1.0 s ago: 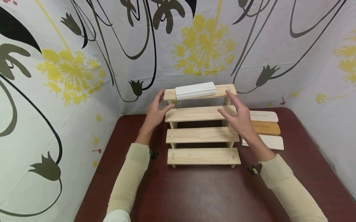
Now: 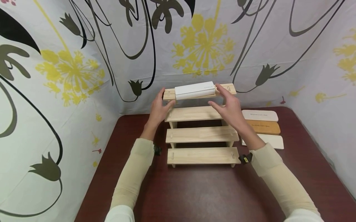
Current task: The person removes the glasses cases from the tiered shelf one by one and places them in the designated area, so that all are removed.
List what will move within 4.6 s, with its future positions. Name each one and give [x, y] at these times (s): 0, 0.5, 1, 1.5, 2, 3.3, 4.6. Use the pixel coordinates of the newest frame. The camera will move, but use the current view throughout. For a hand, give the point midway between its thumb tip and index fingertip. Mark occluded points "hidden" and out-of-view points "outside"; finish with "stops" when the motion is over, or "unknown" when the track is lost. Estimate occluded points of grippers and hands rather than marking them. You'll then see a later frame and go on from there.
white rectangular glasses case: [195, 91] [195, 91] [195, 90] [195, 91] [195, 91] [195, 92] [203, 97]
right hand: [216, 93] [212, 91] [210, 89] [211, 87] [212, 88] [213, 92] [222, 97]

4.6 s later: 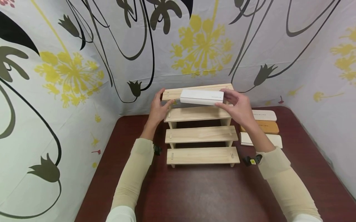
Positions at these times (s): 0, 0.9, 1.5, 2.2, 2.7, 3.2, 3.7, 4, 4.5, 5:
white rectangular glasses case: [202, 97] [202, 104] [205, 107] [213, 112] [219, 115] [226, 118] [233, 120] [236, 121] [243, 125] [248, 128]
left hand: [172, 94] [171, 97] [172, 106] [173, 110] stops
right hand: [221, 97] [222, 103] [225, 107] [232, 112] [239, 115] [246, 120] [254, 123] [257, 124] [265, 129] [271, 133]

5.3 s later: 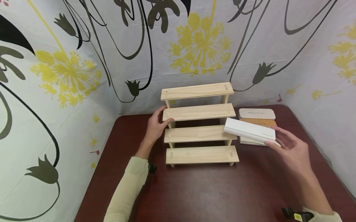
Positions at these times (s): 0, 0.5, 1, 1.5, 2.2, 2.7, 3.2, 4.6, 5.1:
white rectangular glasses case: [250, 131] [256, 136] [260, 139] [263, 141] [262, 145] [260, 148] [258, 151] [261, 153] [261, 153]
right hand: [273, 135] [278, 141] [282, 145] [285, 147] [284, 150] [281, 151] [279, 152] [279, 155] [280, 155]

